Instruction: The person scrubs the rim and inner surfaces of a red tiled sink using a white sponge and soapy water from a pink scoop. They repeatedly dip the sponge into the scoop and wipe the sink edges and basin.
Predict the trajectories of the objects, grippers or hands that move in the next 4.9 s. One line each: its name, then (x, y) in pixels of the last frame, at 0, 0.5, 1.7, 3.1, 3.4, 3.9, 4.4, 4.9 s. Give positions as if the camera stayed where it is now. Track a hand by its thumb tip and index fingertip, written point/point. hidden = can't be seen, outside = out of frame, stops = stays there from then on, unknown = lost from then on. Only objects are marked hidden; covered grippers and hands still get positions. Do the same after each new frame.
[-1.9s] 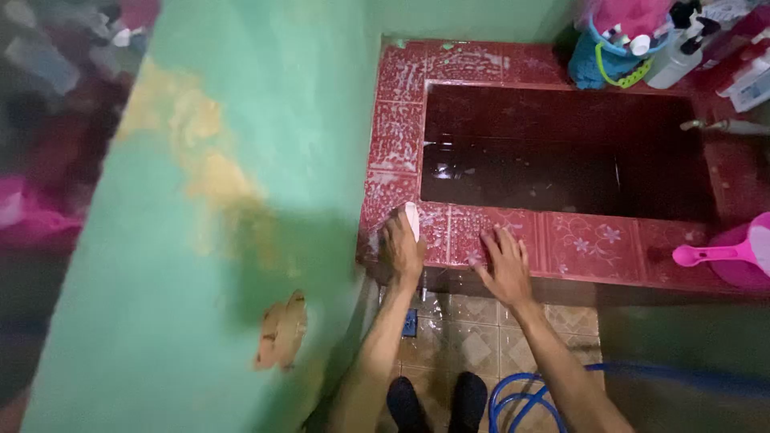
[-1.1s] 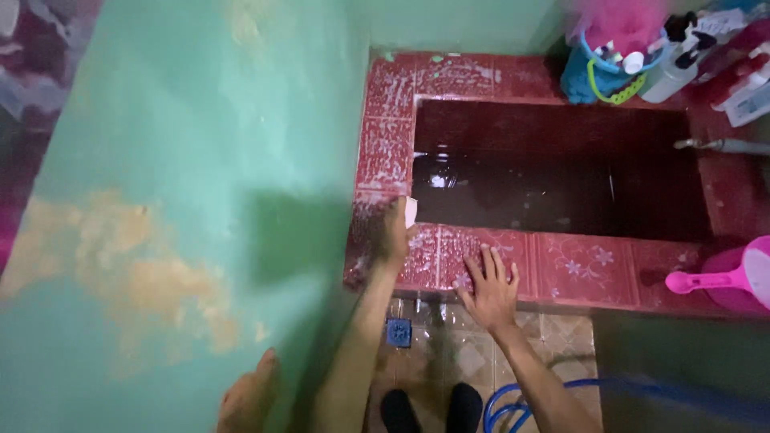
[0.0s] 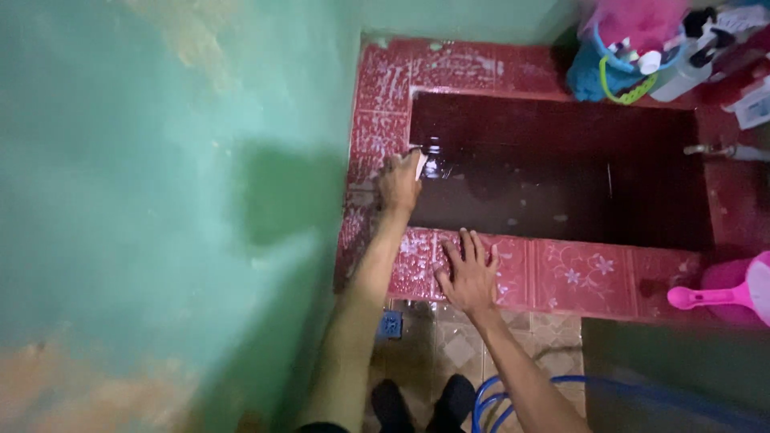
white scrubbing sponge/brush: (417, 166) (409, 185) (421, 126) (423, 219) (395, 215) (407, 260) (363, 248) (346, 269)
left hand: (417, 180)/(417, 153) (416, 200)/(408, 170) (418, 140)/(418, 114) (434, 237)/(425, 226) (415, 231)/(397, 213) (418, 275)/(401, 252) (371, 337)/(345, 299) (362, 348)/(341, 310)
right hand: (438, 268)/(445, 243) (436, 267)/(443, 242) (438, 278)/(446, 249) (450, 263)/(457, 244) (452, 266)/(457, 246) (416, 270)/(423, 243) (346, 266)/(369, 227) (340, 294)/(348, 245)

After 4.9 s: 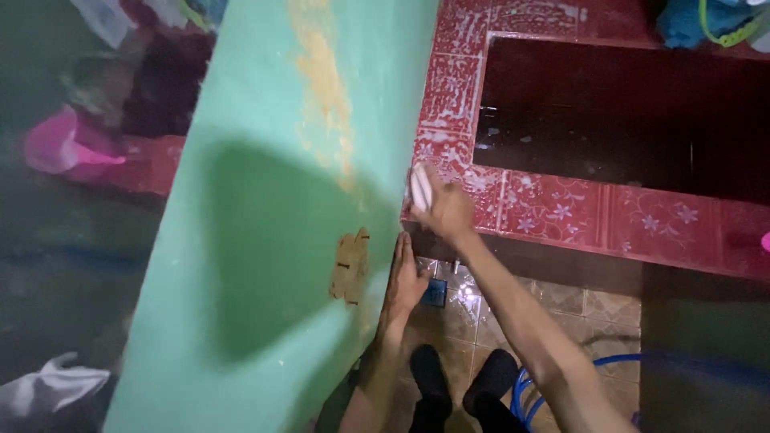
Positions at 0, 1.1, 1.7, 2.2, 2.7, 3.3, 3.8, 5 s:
white scrubbing sponge/brush: (421, 189) (419, 166) (415, 178) (426, 204) (418, 201) (428, 203) (536, 221) (600, 194)
left hand: (425, 274)/(409, 235) (427, 267)/(406, 229) (427, 260)/(408, 221) (420, 245)/(412, 218) (426, 242)/(412, 214) (419, 247)/(409, 213) (440, 250)/(431, 213) (468, 222)/(463, 198)
right hand: (413, 213)/(426, 165) (423, 168)/(428, 139) (416, 170)/(420, 156) (436, 215)/(428, 194) (405, 223)/(407, 192) (409, 220)/(430, 206) (517, 242)/(533, 216) (581, 203)/(614, 181)

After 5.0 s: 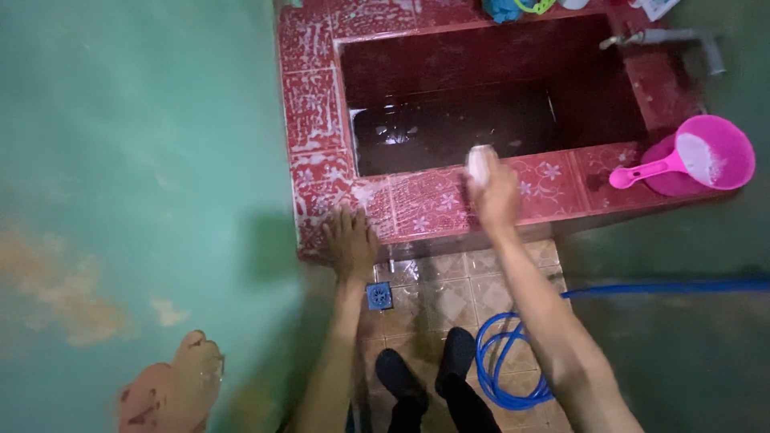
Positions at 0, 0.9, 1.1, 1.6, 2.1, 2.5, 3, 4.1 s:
white scrubbing sponge/brush: (480, 167) (411, 184) (375, 191) (388, 190) (437, 187) (349, 207) (419, 193) (348, 205)
left hand: (374, 228)/(362, 207) (371, 226)/(362, 207) (363, 230)/(354, 213) (336, 251)/(326, 231) (332, 250)/(321, 232) (329, 249)/(323, 237) stops
right hand: (467, 180)/(487, 152) (405, 203)/(409, 174) (372, 212)/(374, 181) (386, 184)/(385, 196) (427, 201)/(444, 172) (344, 198)/(353, 201) (408, 206)/(423, 177) (333, 203)/(338, 205)

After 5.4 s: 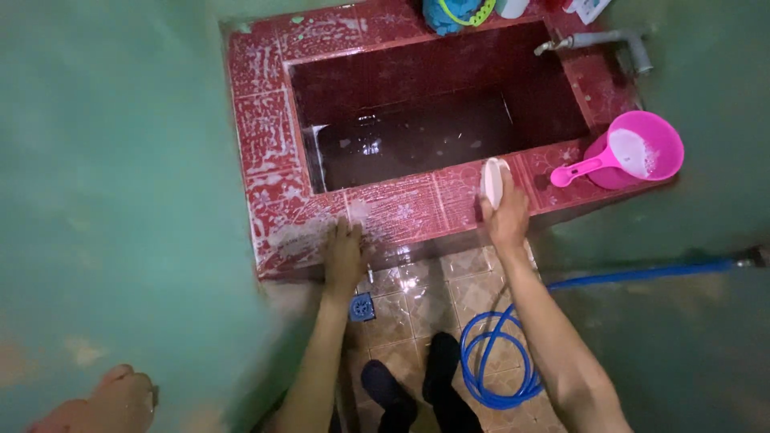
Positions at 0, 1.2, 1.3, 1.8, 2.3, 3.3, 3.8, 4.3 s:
white scrubbing sponge/brush: (494, 182) (384, 199) (415, 181) (404, 187) (500, 186) (333, 230) (382, 234) (331, 260)
left hand: (374, 251)/(359, 225) (374, 248)/(370, 222) (379, 246)/(371, 223) (372, 233)/(376, 222) (375, 242)/(375, 225) (321, 262)/(321, 237) (307, 284)/(289, 260) (306, 292)/(278, 262)
right hand: (485, 198)/(505, 169) (380, 220)/(378, 186) (410, 209)/(418, 183) (392, 209)/(405, 178) (486, 200)/(511, 172) (338, 256)/(337, 241) (398, 253)/(377, 244) (351, 271)/(333, 274)

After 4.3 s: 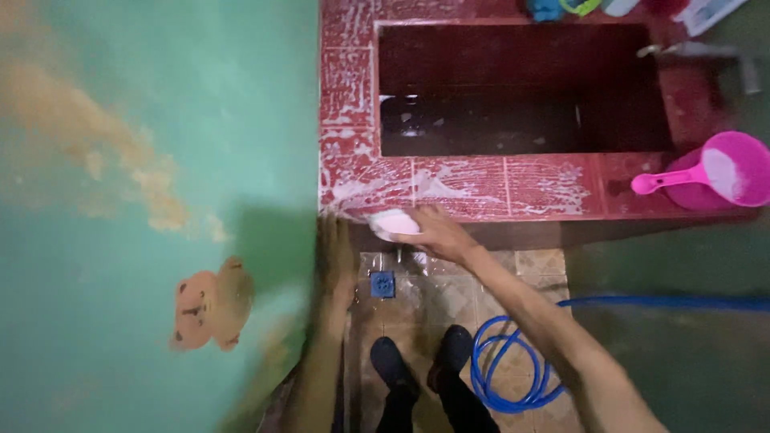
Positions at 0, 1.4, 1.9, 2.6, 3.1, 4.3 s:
white scrubbing sponge/brush: (395, 225) (390, 219) (514, 200) (496, 192) (554, 176) (603, 180)
left hand: (360, 252)/(343, 216) (365, 244)/(356, 213) (415, 228)/(409, 213) (450, 205)/(451, 195) (457, 205)/(462, 193) (458, 219)/(461, 194)
right hand: (410, 240)/(394, 239) (390, 228)/(395, 217) (493, 223)/(517, 190) (482, 214)/(502, 187) (532, 190)/(567, 162) (585, 192)/(621, 165)

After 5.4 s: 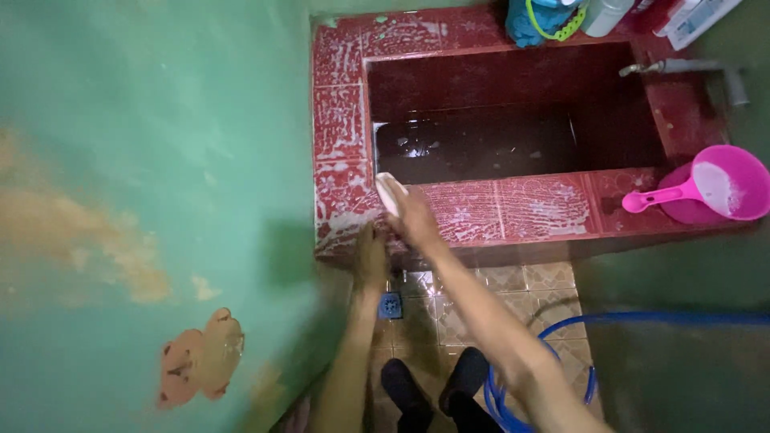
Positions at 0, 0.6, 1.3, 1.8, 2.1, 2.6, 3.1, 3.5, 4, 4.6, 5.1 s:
white scrubbing sponge/brush: (390, 194) (369, 199) (429, 222) (526, 207) (552, 200) (564, 193) (578, 194) (548, 201) (559, 188) (582, 176) (597, 170)
left hand: (389, 239)/(384, 227) (396, 244)/(385, 228) (388, 229)/(370, 220) (453, 232)/(451, 225) (487, 233)/(490, 224) (495, 222)/(504, 205) (500, 221)/(508, 207) (497, 229)/(504, 207) (497, 226)/(508, 213) (512, 225)/(518, 211) (514, 232)/(517, 209)
right hand: (387, 218)/(385, 179) (365, 220)/(363, 184) (424, 245)/(429, 212) (512, 225)/(531, 206) (540, 216)/(561, 190) (553, 212)/(576, 182) (569, 204)/(591, 189) (546, 221)/(557, 190) (554, 204)/(567, 173) (567, 196)/(591, 165) (579, 186)/(609, 156)

